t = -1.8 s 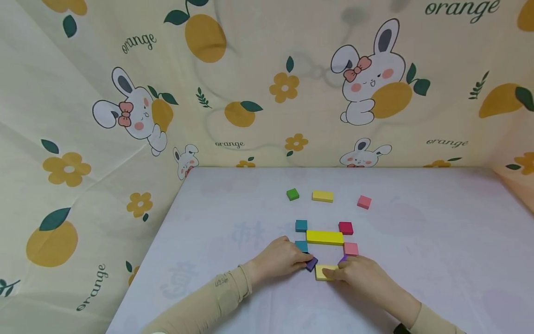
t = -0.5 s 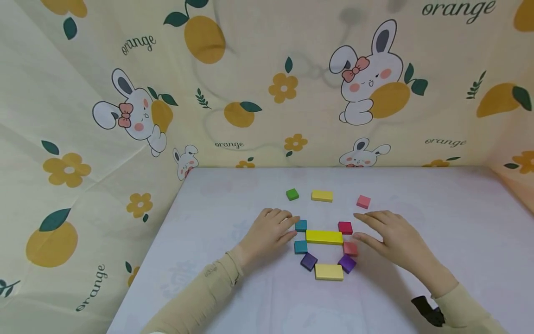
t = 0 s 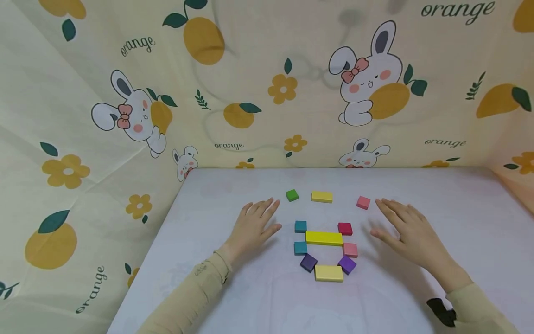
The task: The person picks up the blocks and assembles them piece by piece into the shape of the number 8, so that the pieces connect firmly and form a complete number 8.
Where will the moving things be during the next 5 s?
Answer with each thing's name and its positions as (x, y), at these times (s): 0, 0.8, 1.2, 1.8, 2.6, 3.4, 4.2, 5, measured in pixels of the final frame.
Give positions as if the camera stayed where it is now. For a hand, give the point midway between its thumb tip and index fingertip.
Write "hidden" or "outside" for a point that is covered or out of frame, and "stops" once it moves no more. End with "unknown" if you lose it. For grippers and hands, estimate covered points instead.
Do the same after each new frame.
small pink block: (363, 202) (363, 202) (363, 202) (362, 203) (362, 203) (352, 207) (338, 213) (337, 217)
left hand: (285, 214) (298, 224) (304, 224) stops
right hand: (378, 217) (373, 213) (372, 205) (370, 200) (371, 201) (359, 203) (344, 209) (343, 212)

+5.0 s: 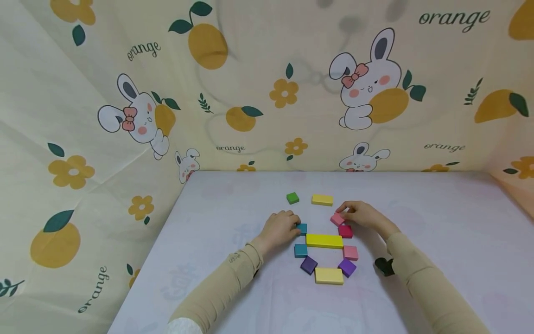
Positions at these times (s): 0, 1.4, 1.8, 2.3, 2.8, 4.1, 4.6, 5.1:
small green block: (293, 198) (294, 197) (293, 198) (294, 200) (298, 206) (308, 217) stops
left hand: (306, 227) (299, 198) (294, 194) (296, 197) (300, 206) (307, 217) stops
right hand: (343, 215) (343, 216) (343, 216) (344, 216) (343, 216) (344, 216) (345, 216) (343, 204)

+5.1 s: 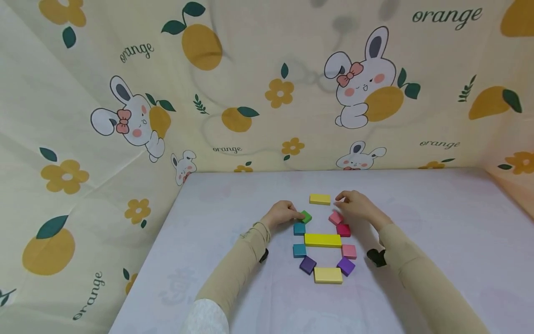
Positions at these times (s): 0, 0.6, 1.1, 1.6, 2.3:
pale yellow rectangular block: (320, 199) (320, 199) (320, 202) (319, 208) (319, 211)
right hand: (341, 202) (332, 196) (332, 200) (330, 205) (330, 208)

